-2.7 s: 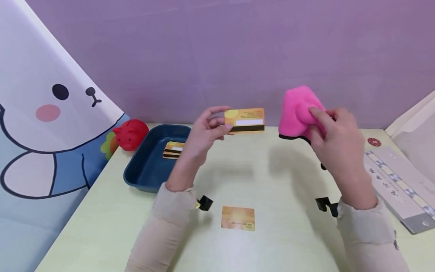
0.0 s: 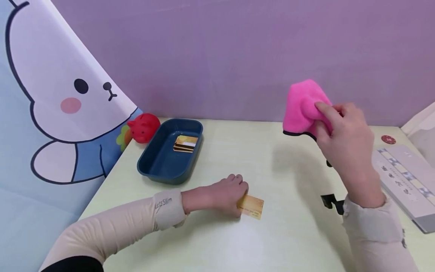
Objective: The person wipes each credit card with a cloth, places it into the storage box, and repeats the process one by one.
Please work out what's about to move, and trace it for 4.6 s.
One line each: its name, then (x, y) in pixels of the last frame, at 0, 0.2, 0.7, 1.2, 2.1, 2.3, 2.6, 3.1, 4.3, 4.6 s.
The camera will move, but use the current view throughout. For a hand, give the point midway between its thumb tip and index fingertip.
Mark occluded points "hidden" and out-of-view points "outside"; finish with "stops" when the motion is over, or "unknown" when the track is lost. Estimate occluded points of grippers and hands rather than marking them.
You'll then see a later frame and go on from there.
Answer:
pink cloth with black trim: (306, 108) (305, 109) (314, 105) (319, 103) (278, 118) (265, 126) (262, 125) (268, 123) (257, 127) (264, 125)
gold credit card: (249, 206) (250, 205) (253, 163) (259, 117) (257, 126) hidden hidden hidden hidden hidden
left hand: (240, 204) (242, 205) (249, 162) (247, 113) (253, 121) (254, 124) (251, 125) stops
right hand: (320, 111) (320, 112) (329, 108) (334, 106) (287, 123) (273, 130) (266, 135) (275, 129) (264, 133) (269, 131)

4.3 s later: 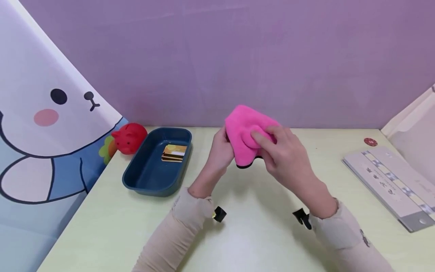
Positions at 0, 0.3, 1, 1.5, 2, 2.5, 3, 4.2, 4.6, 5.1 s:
pink cloth with black trim: (247, 134) (254, 131) (287, 121) (293, 114) (295, 112) (273, 117) (251, 134) (289, 116) (253, 132) (254, 134)
left hand: (242, 131) (240, 130) (234, 121) (237, 126) (233, 125) (231, 119) (246, 129) (236, 124) (245, 134) (245, 134)
right hand: (255, 140) (259, 138) (298, 125) (305, 119) (308, 117) (282, 124) (258, 140) (299, 121) (263, 137) (261, 140)

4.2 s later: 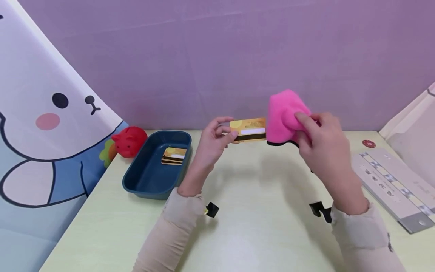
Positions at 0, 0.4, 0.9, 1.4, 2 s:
pink cloth with black trim: (287, 118) (252, 134) (253, 136) (264, 132) (294, 121)
left hand: (235, 126) (244, 136) (244, 136) (246, 134) (227, 122)
right hand: (297, 123) (262, 139) (260, 142) (274, 137) (307, 123)

